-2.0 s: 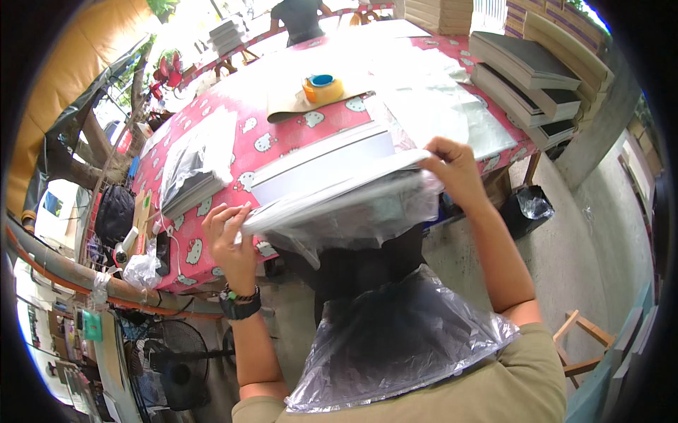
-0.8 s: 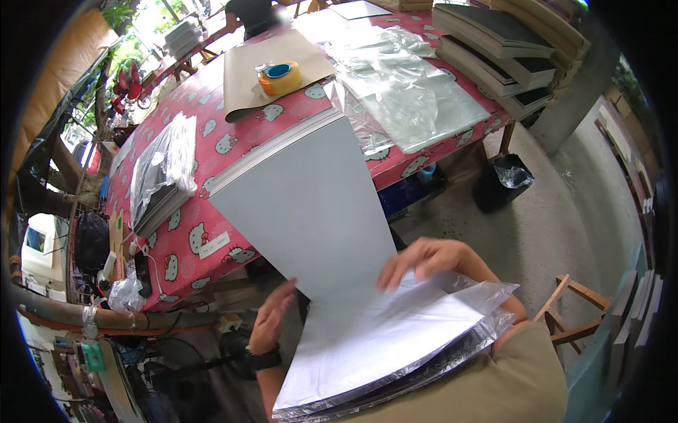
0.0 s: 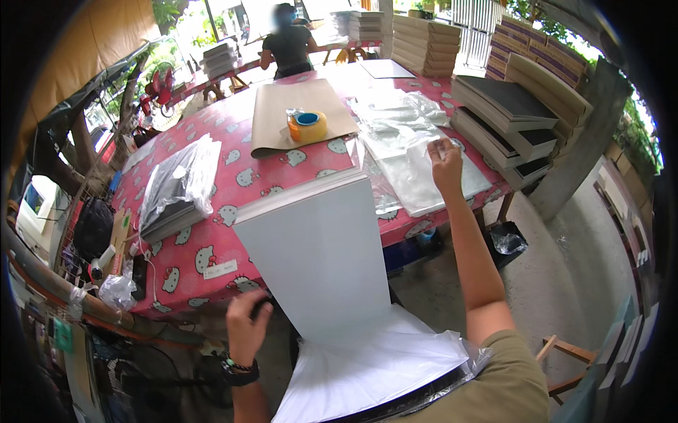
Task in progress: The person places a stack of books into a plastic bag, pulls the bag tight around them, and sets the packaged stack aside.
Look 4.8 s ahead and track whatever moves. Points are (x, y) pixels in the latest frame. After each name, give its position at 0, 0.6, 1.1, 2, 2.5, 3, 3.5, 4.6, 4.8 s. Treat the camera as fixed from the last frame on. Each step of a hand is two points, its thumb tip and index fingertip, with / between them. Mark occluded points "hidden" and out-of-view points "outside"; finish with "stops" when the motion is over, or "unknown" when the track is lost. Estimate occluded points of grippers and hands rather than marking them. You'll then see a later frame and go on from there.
clear plastic bag: (418, 169) (337, 306) (325, 308) (323, 304) (329, 298) (335, 295) (339, 301) (296, 333) (325, 268)
left hand: (273, 307)/(264, 295) (315, 295)/(317, 296) (316, 265)/(319, 261) (311, 272)/(314, 263) (317, 268)/(321, 269) (308, 259)/(315, 268) (330, 284)/(330, 284) (211, 316)/(229, 282) (243, 260)/(230, 232)
right hand: (427, 146)/(431, 144) (387, 192)/(359, 214) (324, 265)/(332, 270) (339, 261)/(325, 254) (338, 252)/(330, 239) (336, 249)/(334, 255) (368, 229)/(363, 246) (412, 303)/(387, 300) (395, 207)/(387, 191)

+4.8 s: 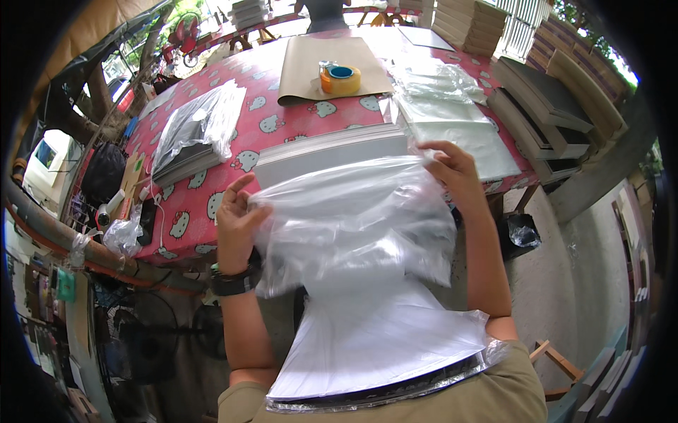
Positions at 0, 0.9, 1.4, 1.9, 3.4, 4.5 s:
black-and-white board: (339, 201) (343, 226) (375, 343) (372, 350) stops
clear plastic bag: (350, 222) (341, 205) (380, 349) (377, 350) (370, 356) (370, 356)
left hand: (257, 207)/(247, 176) (273, 243)/(283, 245) (294, 289)/(291, 292) (319, 305)/(325, 302) (344, 218)/(346, 209) (241, 250)/(248, 244)
right hand: (426, 170)/(420, 153) (417, 221)/(412, 217) (414, 255)/(410, 252) (409, 233)/(405, 235) (363, 216)/(364, 217) (474, 174)/(463, 172)

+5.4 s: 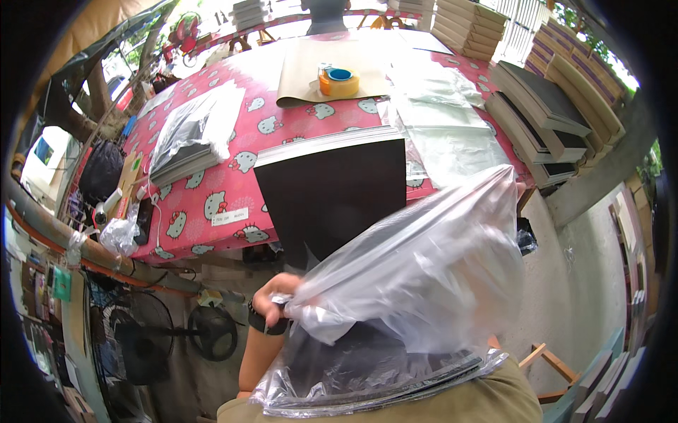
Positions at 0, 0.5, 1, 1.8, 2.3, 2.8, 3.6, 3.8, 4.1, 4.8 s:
black-and-white board: (337, 201) (346, 221) (357, 249) (371, 331) (370, 341) stops
black-and-white board: hidden hidden (341, 214) (341, 214) (341, 214) (341, 214) (341, 214) (341, 214) (341, 214) (351, 241)
clear plastic bag: (418, 270) (358, 219) (363, 244) (376, 333) (375, 344) stops
clear plastic bag: hidden hidden hidden hidden (248, 256) (333, 247) (300, 269) (309, 254) (323, 270) (366, 220)
left hand: (255, 306)/(288, 294) (262, 186)/(254, 165) (248, 219)/(248, 220) (297, 296)/(282, 288) (234, 220)/(250, 190) (316, 209)/(330, 201) (263, 255)/(283, 251) (206, 242)/(239, 231) (206, 242)/(233, 225) (247, 212)/(248, 215)
right hand: (465, 221)/(433, 226) (414, 157)/(411, 140) (427, 186)/(420, 184) (408, 271)/(407, 267) (370, 308)/(364, 301) (339, 215)/(339, 215) (366, 293)/(363, 290) (433, 254)/(416, 255) (417, 256)/(396, 245) (439, 185)/(443, 188)

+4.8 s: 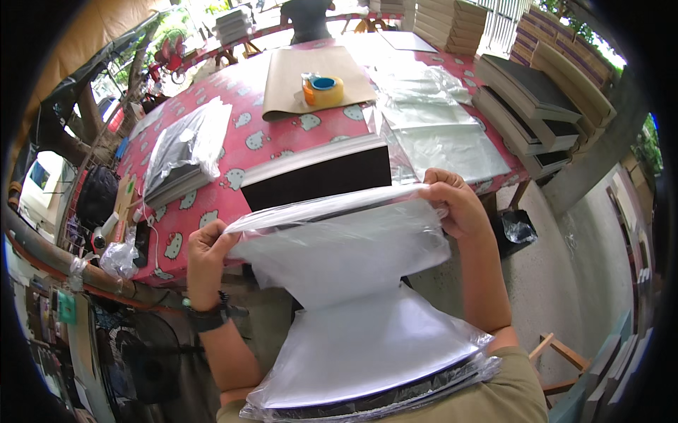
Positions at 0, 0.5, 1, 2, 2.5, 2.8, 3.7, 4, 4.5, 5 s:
black-and-white board: (339, 254) (346, 291) (360, 356) (366, 354) stops
clear plastic bag: (341, 238) (346, 289) (368, 361) stops
clear plastic bag: hidden hidden (456, 155) (445, 146) (423, 227) (362, 284) (340, 278) (332, 264) (303, 280) (301, 315)
clear plastic bag: hidden hidden hidden hidden hidden (442, 268) (456, 148) stops
left hand: (234, 234)/(235, 237) (289, 300)/(288, 299) (280, 304)/(291, 290) (279, 299)/(274, 288) (321, 283)/(308, 228) (309, 245)/(316, 243) (277, 259)/(284, 254) (301, 232)/(306, 230) (295, 232)/(309, 233) (287, 271)/(292, 265)
right hand: (423, 190)/(427, 192) (409, 283)/(406, 280) (418, 324)/(384, 326) (440, 162)/(442, 166) (345, 259)/(346, 257) (438, 227)/(437, 224) (413, 148)/(411, 138) (376, 181)/(371, 166) (332, 230)/(335, 231) (320, 261)/(322, 261)

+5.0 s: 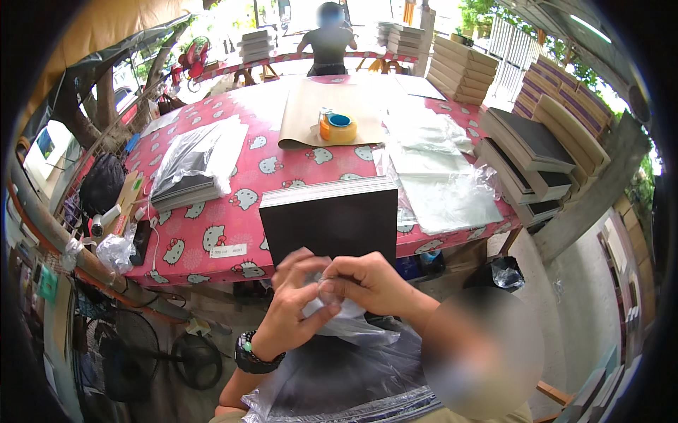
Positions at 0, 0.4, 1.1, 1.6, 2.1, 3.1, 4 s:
black-and-white board: (331, 233) (331, 233) (335, 265) (345, 286) (332, 320) (329, 384) (357, 375)
clear plastic bag: (344, 317) (365, 301) (332, 244) (345, 283) (338, 319) (332, 388) (361, 381)
clear plastic bag: (456, 190) (456, 190) (456, 190) (456, 190) (456, 190) (456, 190) (353, 306)
left hand: (297, 291)/(300, 287) (223, 307)/(267, 308) (258, 229)/(246, 204) (241, 261)/(246, 254) (285, 333)/(282, 331) (296, 343)/(299, 338) (348, 292)/(347, 240)
right hand: (330, 286)/(331, 286) (440, 241)/(410, 244) (400, 210)/(398, 187) (428, 239)/(427, 241) (399, 312)/(396, 309) (377, 331)/(373, 326) (355, 284)/(357, 268)

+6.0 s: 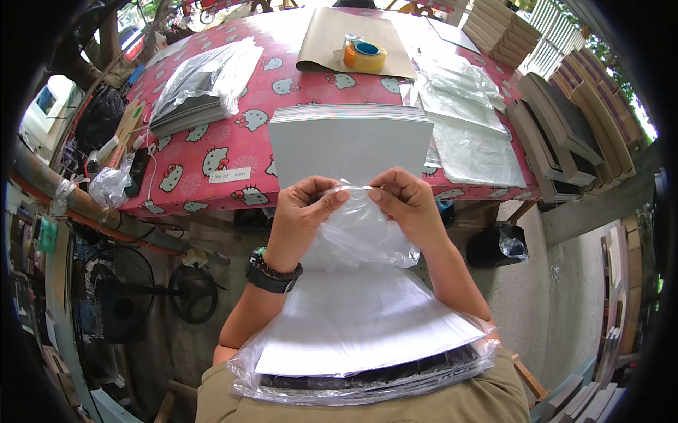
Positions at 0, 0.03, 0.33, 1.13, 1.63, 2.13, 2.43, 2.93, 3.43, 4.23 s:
clear plastic bag: (360, 227) (362, 228) (359, 232) (354, 227) (355, 225) (327, 219) (311, 219) (316, 215) (303, 229) (358, 213)
left hand: (343, 189)/(343, 194) (342, 189)/(342, 192) (356, 209)/(346, 184) (338, 195)/(337, 195) (327, 188)/(330, 206) (202, 172)/(209, 168) (190, 176)/(202, 172) (213, 174)/(205, 167) (252, 166)/(258, 170) (354, 183)/(352, 183)
right hand: (372, 196)/(372, 191) (374, 196)/(373, 189) (359, 200)/(357, 190) (360, 204)/(364, 201) (368, 194)/(373, 201) (440, 201)/(429, 208) (402, 209)/(401, 206) (424, 179)/(416, 177) (351, 273)/(347, 263) (371, 171)/(370, 163)

